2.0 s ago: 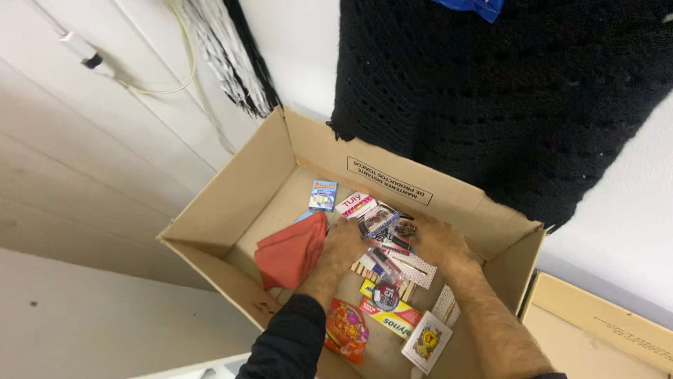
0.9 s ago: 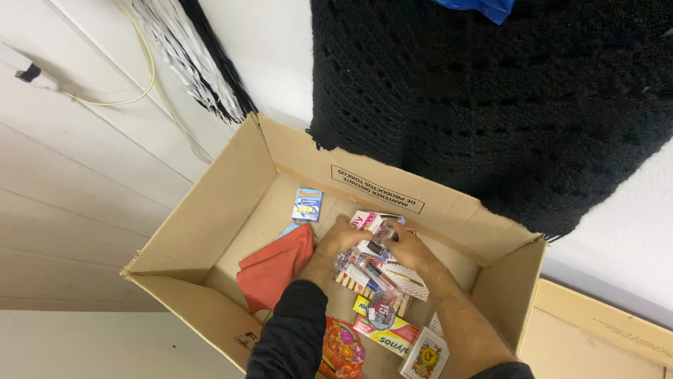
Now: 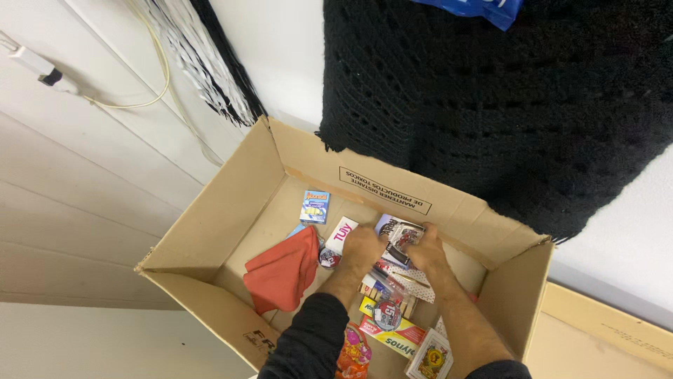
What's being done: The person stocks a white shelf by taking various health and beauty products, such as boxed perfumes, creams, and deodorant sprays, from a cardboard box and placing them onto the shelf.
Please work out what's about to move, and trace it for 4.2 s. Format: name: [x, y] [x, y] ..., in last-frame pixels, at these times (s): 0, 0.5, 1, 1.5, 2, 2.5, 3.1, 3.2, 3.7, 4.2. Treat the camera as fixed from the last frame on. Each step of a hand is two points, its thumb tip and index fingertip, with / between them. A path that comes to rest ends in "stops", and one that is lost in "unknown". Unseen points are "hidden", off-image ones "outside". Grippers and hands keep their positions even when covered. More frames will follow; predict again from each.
stack of flat illustrated purple and red packets: [400, 239] [396, 240] [381, 230] [389, 263] outside outside outside outside outside outside
left hand: [390, 236]/[377, 238] [390, 243]/[375, 240] [378, 235]/[360, 222] [391, 290]/[376, 261] outside outside outside outside outside outside
right hand: [403, 246]/[422, 225] [398, 244]/[408, 242] [389, 233]/[407, 224] [408, 269]/[409, 246] outside/[362, 343] outside outside outside outside outside

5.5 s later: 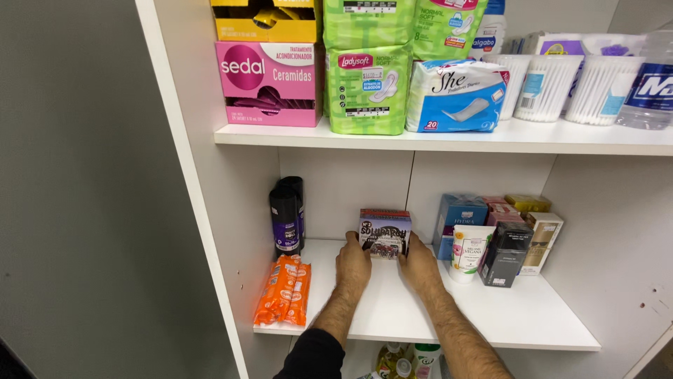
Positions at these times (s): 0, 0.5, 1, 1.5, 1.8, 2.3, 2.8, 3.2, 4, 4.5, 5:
stack of flat illustrated purple and red packets: [384, 235] [382, 230] [397, 241] stops
left hand: [368, 252]/[361, 239] [369, 249]/[358, 236] [404, 282]/[374, 238] [543, 322]/[499, 261] outside unknown
right hand: [398, 255]/[406, 232] [398, 249]/[411, 222] [416, 264]/[421, 223] [560, 313]/[539, 261] outside unknown

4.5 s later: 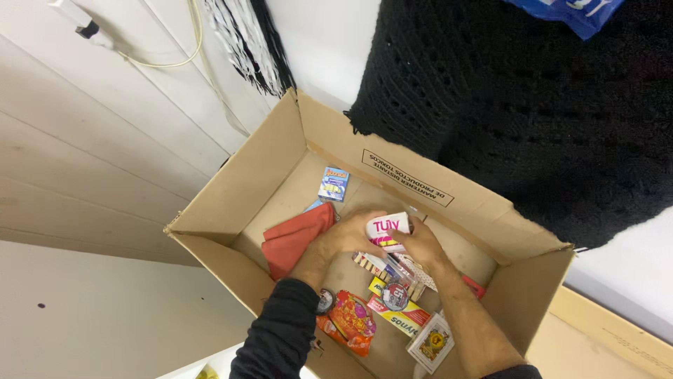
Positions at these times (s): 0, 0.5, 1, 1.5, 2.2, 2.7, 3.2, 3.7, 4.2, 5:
white and pink Tuly box: [388, 228] [394, 225] [393, 217] [399, 218] [339, 339] outside outside outside outside outside
small light blue box with orange lettering: [333, 183] [336, 179] [350, 186] [364, 212] [306, 367] outside outside outside outside outside
left hand: [382, 254]/[388, 211] [350, 189]/[325, 174] [359, 200]/[334, 188] [391, 231]/[355, 201] outside/[265, 338] outside outside outside outside outside
right hand: [385, 232]/[398, 218] [394, 226]/[406, 223] [393, 216]/[404, 216] [388, 218]/[398, 209] [319, 361]/[327, 311] outside outside outside outside outside

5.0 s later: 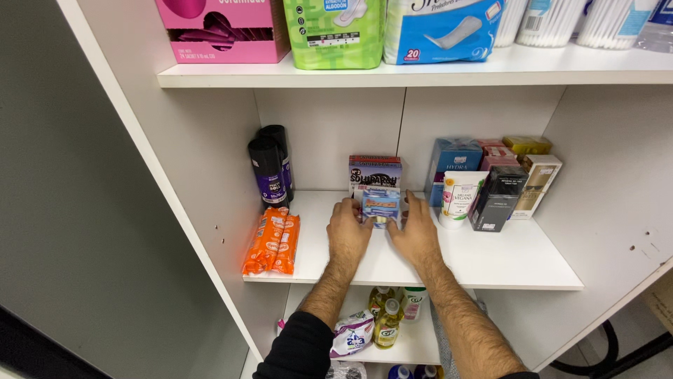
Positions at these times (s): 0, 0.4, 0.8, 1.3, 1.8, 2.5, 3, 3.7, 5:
small light blue box with orange lettering: [381, 205] [394, 206] [393, 203] [400, 202] stops
left hand: [369, 221]/[358, 206] [380, 227]/[374, 214] [377, 227]/[372, 209] [391, 241]/[377, 215] [501, 246]/[488, 211] unknown
right hand: [389, 221]/[407, 191] [396, 221]/[412, 199] [397, 216]/[411, 194] [411, 233]/[429, 207] [530, 218]/[523, 192] unknown

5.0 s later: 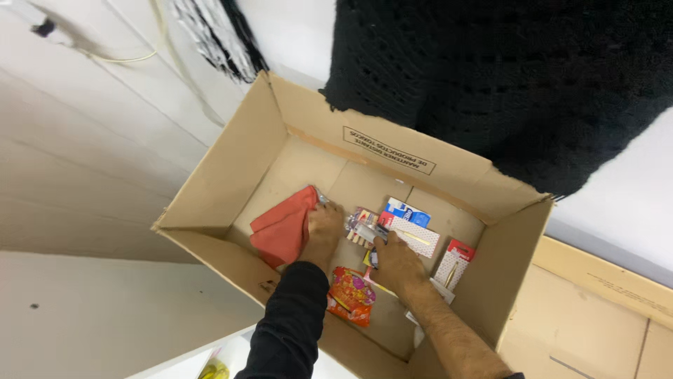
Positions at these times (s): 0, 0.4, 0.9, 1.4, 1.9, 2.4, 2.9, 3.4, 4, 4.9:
round dark tin with red and white label: [374, 257] [369, 256] [376, 234] [352, 264] outside outside outside outside outside outside
round dark tin with red and white label: [326, 205] [332, 211] [345, 221] [324, 281] outside hidden hidden hidden hidden hidden
round dark tin with red and white label: hidden hidden [340, 233] [318, 301] outside outside outside outside outside outside
folded red-orange cloth: [282, 226] [254, 222] [272, 235] stops
left hand: [335, 232]/[334, 210] [280, 207]/[280, 204] [362, 231]/[337, 218] [329, 289]/[317, 267] outside outside outside outside outside outside
right hand: [370, 271]/[380, 250] [364, 270]/[373, 247] [358, 252]/[374, 226] [350, 276]/[352, 238] outside/[321, 364] outside outside outside outside outside

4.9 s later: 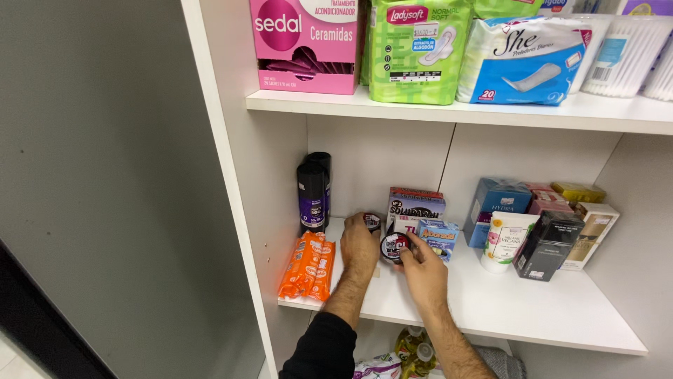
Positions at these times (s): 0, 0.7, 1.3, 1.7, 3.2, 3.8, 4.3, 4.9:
round dark tin with red and white label: [395, 247] [388, 240] [373, 224] [378, 221] hidden hidden hidden hidden
left hand: [378, 232]/[363, 214] [393, 257]/[385, 235] [382, 235]/[366, 216] [392, 249]/[369, 215] outside outside outside outside
right hand: [403, 250]/[407, 233] [396, 244]/[403, 228] [406, 294]/[402, 283] [424, 303]/[417, 292] unknown

